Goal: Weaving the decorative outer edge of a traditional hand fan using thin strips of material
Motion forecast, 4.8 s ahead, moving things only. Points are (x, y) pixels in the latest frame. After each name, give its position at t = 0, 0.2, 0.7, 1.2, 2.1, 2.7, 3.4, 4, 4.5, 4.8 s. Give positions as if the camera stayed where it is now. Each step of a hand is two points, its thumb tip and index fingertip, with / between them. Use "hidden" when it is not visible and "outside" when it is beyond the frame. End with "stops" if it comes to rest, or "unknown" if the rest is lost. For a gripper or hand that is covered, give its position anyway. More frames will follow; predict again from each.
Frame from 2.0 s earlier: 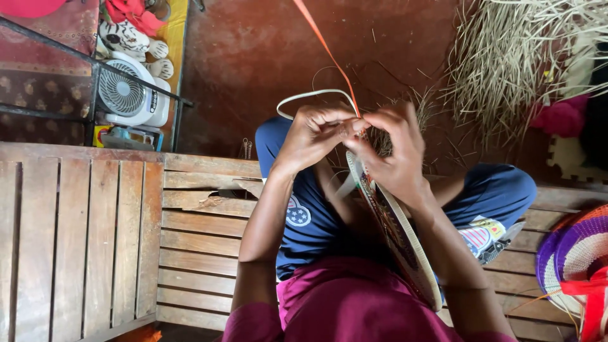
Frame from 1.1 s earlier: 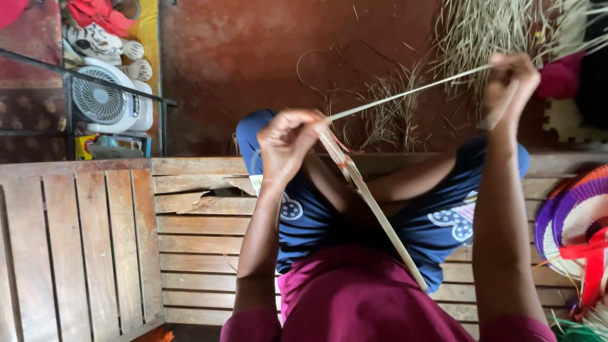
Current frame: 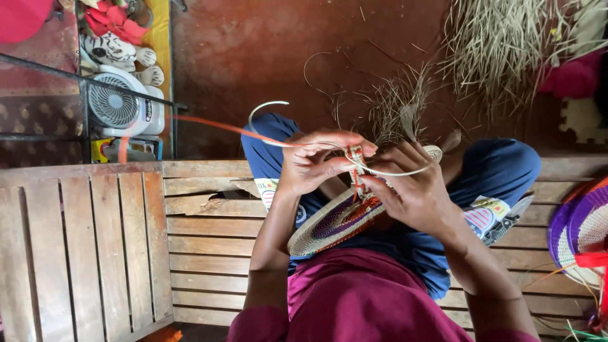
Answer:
round woven hand fan: (350, 214) (346, 215) (354, 214) (354, 210) (416, 249) (416, 251) (445, 285) (432, 283) (436, 276) (448, 277)
orange weaving strip: (228, 127) (233, 105) (283, 162) (280, 157) (323, 220) (350, 260) (335, 104) (319, 126) (418, 271) (322, 112)
cream weaving strip: (404, 174) (431, 177) (436, 175) (428, 161) (381, 110) (393, 98) (425, 135) (432, 105) (416, 109) (394, 179)
cream weaving strip: (255, 114) (261, 115) (267, 128) (272, 125) (307, 151) (327, 153) (344, 154) (345, 173) (371, 204) (348, 141)
left hand: (359, 169)/(362, 141) (364, 174)/(366, 147) (373, 161)/(377, 140) (373, 143)/(370, 122) (374, 124)/(371, 123) (362, 138)/(359, 132) (398, 151)/(396, 143) (403, 161)/(401, 158) (405, 155)/(405, 157) (414, 157)/(416, 154)
right hand: (361, 176)/(368, 173) (364, 179)/(369, 183) (372, 179)/(373, 181) (376, 166)/(384, 160) (394, 124)/(395, 110) (444, 65)/(436, 74) (448, 75)/(455, 61) (393, 131)/(391, 140) (419, 131)/(425, 148) (401, 179)/(416, 162)

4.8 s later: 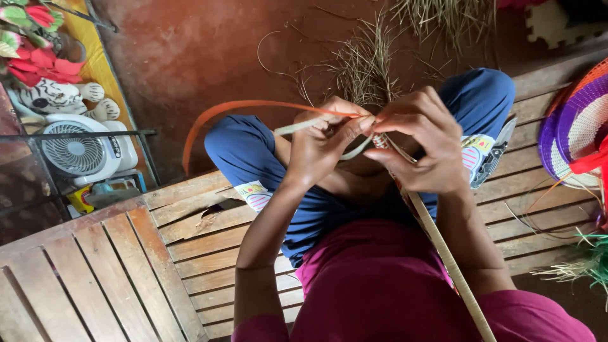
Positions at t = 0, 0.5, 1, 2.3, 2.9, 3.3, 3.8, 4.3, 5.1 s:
round woven hand fan: (435, 237) (435, 233) (435, 226) (433, 229) (425, 226) (429, 232) (422, 229) (422, 230) (412, 230)
orange weaving strip: (261, 104) (267, 69) (322, 75) (271, 90) (288, 74) (262, 56) (330, 203) (262, 48) (237, 74)
cream weaving strip: (356, 152) (372, 188) (411, 170) (408, 117) (378, 152) (357, 176) (358, 52) (339, 163) (347, 40)
cream weaving strip: (299, 125) (291, 103) (357, 161) (311, 137) (298, 133) (288, 109) (313, 141) (275, 97) (288, 129)
left hand: (372, 121)/(372, 118) (365, 105)/(365, 107) (376, 118)/(375, 108) (367, 111)/(370, 108) (353, 114)/(361, 113) (358, 111)/(360, 118) (348, 113)/(352, 111) (352, 113)/(354, 118) (338, 112)/(341, 114)
right hand: (362, 150)/(371, 128) (375, 130)/(371, 136) (380, 121)/(386, 120) (361, 98)/(367, 98) (392, 72)/(395, 78) (373, 111)/(374, 114) (377, 52)/(376, 55) (396, 117)/(405, 68) (348, 54)/(353, 53)

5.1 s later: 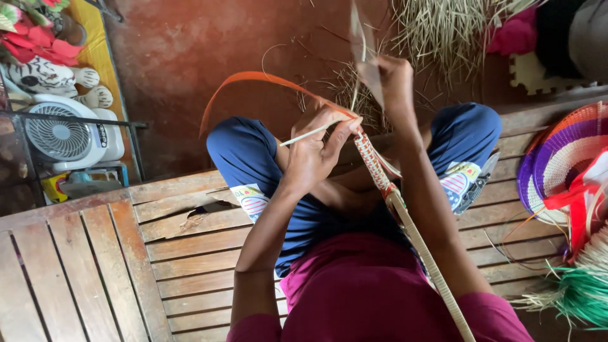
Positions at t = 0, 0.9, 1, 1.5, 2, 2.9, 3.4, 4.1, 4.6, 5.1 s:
round woven hand fan: (416, 242) (413, 235) (411, 233) (415, 236) (411, 236) (422, 242) (424, 243) (426, 244) (430, 245) (431, 248)
orange weaving strip: (266, 77) (255, 75) (260, 52) (287, 59) (275, 39) (395, 68) outside (386, 19) (385, 22) (395, 31)
cream weaving strip: (361, 62) (368, 103) (368, 93) (347, 190) (341, 10) (332, 76) (335, 73) (379, 56) (386, 56) (399, 126)
cream weaving strip: (306, 135) (299, 115) (292, 110) (293, 96) (288, 103) (302, 86) hidden hidden hidden hidden
left hand: (356, 124)/(358, 126) (355, 117)/(356, 121) (348, 115)/(351, 122) (349, 120)/(350, 127) (351, 116)/(351, 118) (373, 123)/(371, 124) (376, 131)/(378, 134) (380, 132)/(382, 132) (373, 133)/(373, 137) (378, 135)/(374, 142)
right hand: (360, 75)/(366, 74) (341, 76)/(345, 77) (354, 74)/(365, 81) (357, 147)/(354, 133) (346, 81)/(351, 95) (389, 70)/(386, 85) (389, 104)/(370, 94) (390, 114)/(375, 114) (392, 104)/(388, 104) (455, 96)/(447, 86)

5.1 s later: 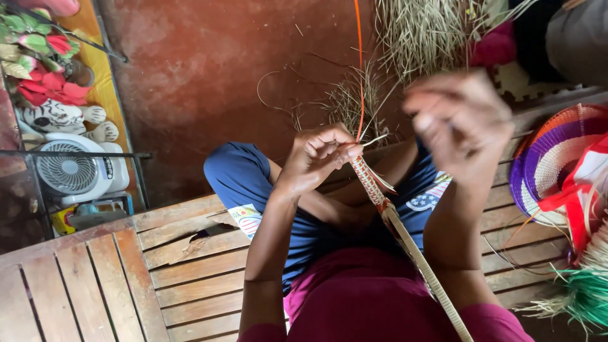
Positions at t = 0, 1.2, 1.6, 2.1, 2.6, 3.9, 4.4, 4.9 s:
orange weaving strip: (361, 57) (278, 98) (274, 76) (271, 93) (260, 107) (276, 80) (254, 70) (269, 77)
cream weaving strip: (375, 140) hidden (332, 175) (326, 192) (427, 186) (354, 201) (383, 89) (318, 194)
left hand: (357, 149)/(354, 156) (345, 151)/(341, 144) (343, 145)/(340, 144) (344, 144)/(344, 143) (350, 154)/(348, 146) (336, 147)/(337, 149) (331, 143)/(331, 145) (331, 145)/(332, 147)
right hand: (415, 110)/(409, 101) (390, 91)/(401, 54) (355, 158)/(349, 140) (337, 168)/(338, 159) (361, 143)/(358, 141) (343, 170)/(342, 168) (340, 93)/(339, 97) (342, 179)/(329, 166)

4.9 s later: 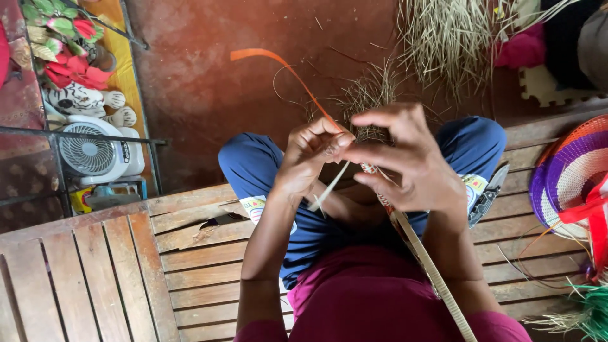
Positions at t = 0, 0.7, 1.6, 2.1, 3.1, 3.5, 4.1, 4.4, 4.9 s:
round woven hand fan: (418, 252) (410, 253) (410, 250) (414, 250) (415, 251) (413, 254) (405, 249) (403, 251) (402, 243)
orange weaving strip: (288, 66) (258, 74) (259, 59) (276, 65) (274, 62) (255, 83) (272, 61) (242, 71) (259, 51)
cream weaving strip: (330, 188) (345, 67) (346, 74) (326, 196) (318, 179) (359, 134) (319, 188) (364, 140) (310, 167)
left hand: (347, 139)/(347, 141) (342, 137)/(342, 138) (338, 132)/(339, 130) (337, 131)/(338, 134) (335, 129)/(332, 132) (337, 129)/(341, 128) (332, 128)/(334, 131) (330, 127)/(331, 127) (329, 123)/(331, 127)
right hand: (357, 173)/(344, 159) (353, 95)/(357, 100) (344, 91)/(338, 88) (340, 174)/(334, 157) (339, 170)/(332, 136) (336, 87)/(332, 95) (334, 158)/(331, 143) (332, 95)/(330, 101) (350, 119)/(354, 115)

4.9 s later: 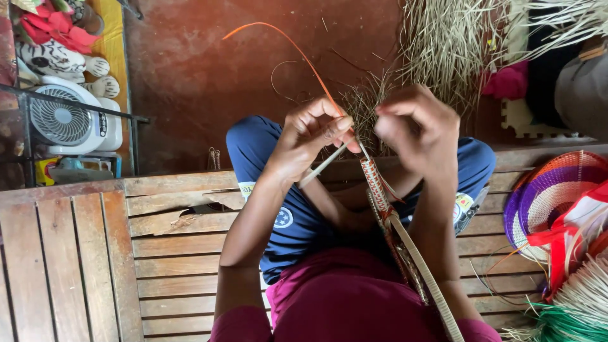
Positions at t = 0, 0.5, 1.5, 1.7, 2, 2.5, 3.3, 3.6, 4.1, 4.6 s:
round woven hand fan: (409, 252) (409, 257) (407, 258) (406, 256) (410, 255) (410, 258) (419, 263) (424, 262) (449, 268) (412, 91)
orange weaving strip: (290, 40) (264, 77) (265, 67) (309, 86) (285, 50) (281, 45) (265, 42) (249, 66) (240, 79) hidden
cream weaving strip: (323, 166) (386, 135) (423, 131) (391, 76) (436, 99) (350, 138) hidden hidden (389, 102) hidden
left hand: (350, 124)/(351, 129) (350, 128)/(350, 126) (346, 123)/(349, 126) (346, 123)/(347, 129) (355, 127)/(356, 133) (354, 128)/(353, 135) (364, 152)/(369, 129) (362, 150)/(347, 146) (375, 139)/(358, 141) (353, 163)/(353, 164)
right hand: (371, 123)/(375, 120) (345, 96)/(346, 96) (340, 84)/(341, 84) (361, 94)/(358, 114) (363, 130)/(358, 126) (361, 135)/(357, 139) (354, 141)/(360, 146) (369, 143)/(360, 148) (385, 203)/(412, 198) (378, 126)/(369, 121)

